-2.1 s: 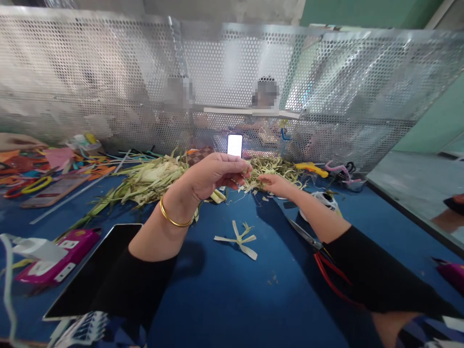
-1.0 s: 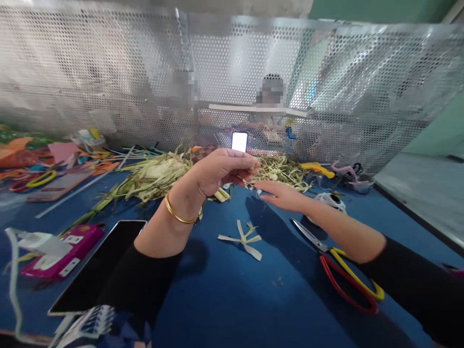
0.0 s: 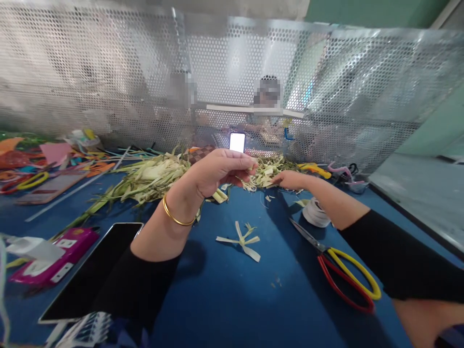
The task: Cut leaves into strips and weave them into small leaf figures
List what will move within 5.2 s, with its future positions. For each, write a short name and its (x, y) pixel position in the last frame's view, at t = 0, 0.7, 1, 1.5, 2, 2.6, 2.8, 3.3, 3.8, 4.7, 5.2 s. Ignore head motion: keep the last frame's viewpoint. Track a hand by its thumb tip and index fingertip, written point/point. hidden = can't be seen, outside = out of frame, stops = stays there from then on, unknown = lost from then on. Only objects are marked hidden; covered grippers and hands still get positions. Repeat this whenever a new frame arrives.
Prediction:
small folded leaf strip: hidden hidden hidden hidden (282, 222) (244, 208) (251, 213) (266, 225) (266, 229) (271, 232) (282, 219)
thin white thread: hidden hidden hidden (287, 246) (282, 231) (276, 213) (279, 240) hidden hidden hidden (281, 245)
left hand: (256, 164)/(256, 170) (268, 175)/(265, 181) (286, 198)/(281, 204) (273, 196)/(268, 198) (290, 222)/(282, 224) (249, 205)/(245, 208) (256, 213)/(252, 215) (269, 227)/(266, 228) (265, 230)/(266, 232) (268, 228)/(270, 231) unknown

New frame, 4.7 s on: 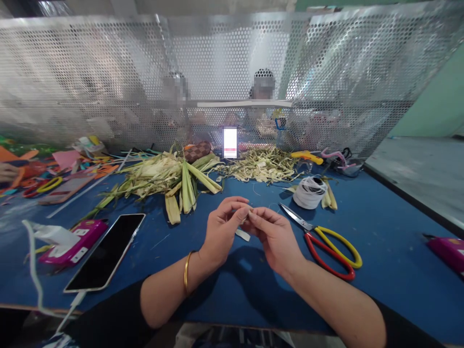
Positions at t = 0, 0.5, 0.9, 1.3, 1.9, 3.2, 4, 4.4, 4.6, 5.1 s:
woven leaf figure with wings: (242, 233) (240, 222) (238, 215) (250, 224) (251, 228) (248, 222) stops
small folded leaf strip: (249, 210) (261, 199) (253, 206) (252, 214) (247, 214) hidden hidden hidden hidden hidden
right hand: (248, 214)/(251, 218) (262, 201)/(263, 204) (254, 210)/(256, 211) (250, 215)/(251, 217) (248, 215)/(247, 217) (252, 222)/(255, 228) (253, 219)/(253, 225) (252, 221)/(254, 227) (254, 218)/(252, 220) (251, 218)/(250, 226)

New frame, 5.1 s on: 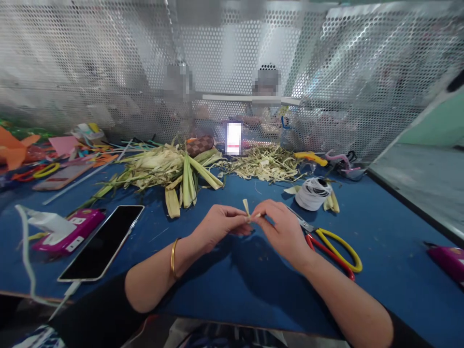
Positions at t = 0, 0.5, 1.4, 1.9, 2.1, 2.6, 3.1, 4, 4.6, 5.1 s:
small folded leaf strip: hidden hidden (263, 206) (262, 209) (262, 210) (262, 211) (260, 218) hidden hidden hidden
left hand: (254, 219)/(253, 222) (253, 228)/(256, 230) (260, 219)/(254, 212) (259, 219)/(250, 216) (258, 220)/(249, 217) (258, 220)/(251, 217) (256, 222)/(252, 219) (252, 220)/(251, 226) stops
right hand: (254, 216)/(252, 224) (252, 219)/(253, 218) (257, 209)/(254, 209) (252, 212)/(253, 213) (253, 212)/(253, 213) (254, 217)/(251, 217) (256, 219)/(253, 225) (255, 218)/(244, 219) (252, 222)/(249, 226) (254, 222)/(251, 227)

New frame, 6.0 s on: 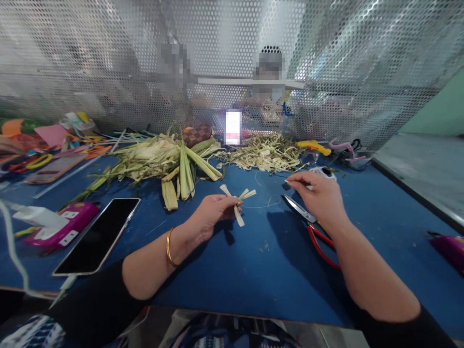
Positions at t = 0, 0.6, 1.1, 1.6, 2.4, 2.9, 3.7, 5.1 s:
woven leaf figure with wings: (236, 202) (232, 199) (244, 208) (236, 199) (234, 197) (236, 199) (237, 201) (239, 210)
small folded leaf strip: (249, 194) (243, 190) (259, 200) (251, 191) (249, 186) (251, 190) (251, 193) (253, 206)
thin white thread: (264, 205) (248, 206) (251, 205) (255, 204) (257, 213) (245, 218) (249, 203) (258, 207)
left hand: (244, 199)/(242, 205) (237, 195)/(238, 201) (251, 206)/(251, 209) (239, 197)/(241, 201) (233, 194)/(239, 196) (235, 196)/(240, 197) (239, 200)/(242, 202) (252, 208)/(246, 215)
right hand: (287, 183)/(283, 184) (261, 203)/(260, 206) (251, 206)/(255, 210) (259, 199)/(261, 202) (262, 196)/(260, 200) (245, 223)/(252, 229) (250, 207)/(253, 214) (264, 204)/(265, 213)

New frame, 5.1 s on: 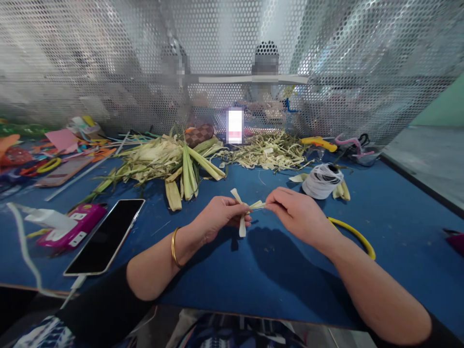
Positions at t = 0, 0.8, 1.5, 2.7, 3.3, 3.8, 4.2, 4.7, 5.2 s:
woven leaf figure with wings: (243, 210) (242, 200) (247, 203) (248, 209) (241, 200) (245, 202) (249, 211) (242, 202) (250, 210)
small folded leaf strip: (257, 205) (256, 195) (266, 201) hidden (251, 199) (265, 200) (261, 200) (257, 199) (271, 214)
thin white thread: (262, 206) (250, 210) hidden hidden (248, 207) stops
left hand: (256, 208)/(250, 214) (249, 200)/(249, 205) (253, 203)/(253, 208) (249, 216)/(247, 226) (244, 204)/(242, 212) (252, 202)/(250, 206) (248, 217)/(245, 227) (247, 202)/(245, 210) (258, 213)/(255, 218)
right hand: (268, 204)/(269, 212) (251, 209)/(256, 218) (256, 203)/(259, 212) (259, 211)/(257, 220) (253, 212)/(255, 220) (254, 209)/(258, 214) (256, 210)/(256, 218) (251, 210)/(253, 218) (256, 208)/(259, 214)

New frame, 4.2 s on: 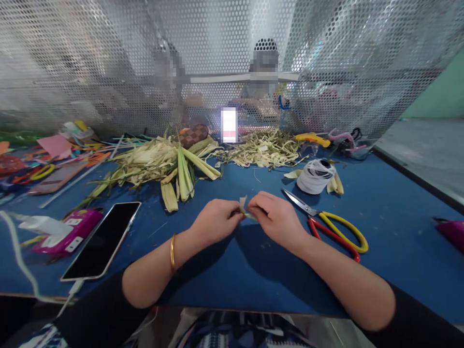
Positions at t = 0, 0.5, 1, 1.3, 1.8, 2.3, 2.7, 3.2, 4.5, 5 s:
woven leaf figure with wings: (244, 209) (237, 201) (244, 208) (237, 200) (245, 209) (242, 204) (242, 206) (252, 212) (248, 213) (247, 209)
small folded leaf strip: (255, 197) (251, 197) (265, 211) (253, 199) (257, 217) (256, 194) (254, 191) (257, 190) (245, 198) (243, 199)
left hand: (243, 215)/(240, 225) (242, 200)/(240, 208) (251, 210)/(249, 216) (243, 200)/(241, 206) (250, 215)/(247, 218) (250, 200)/(246, 205) (245, 201)/(248, 205) (247, 197)/(246, 203) (243, 210)/(245, 208) (249, 231)/(251, 231)

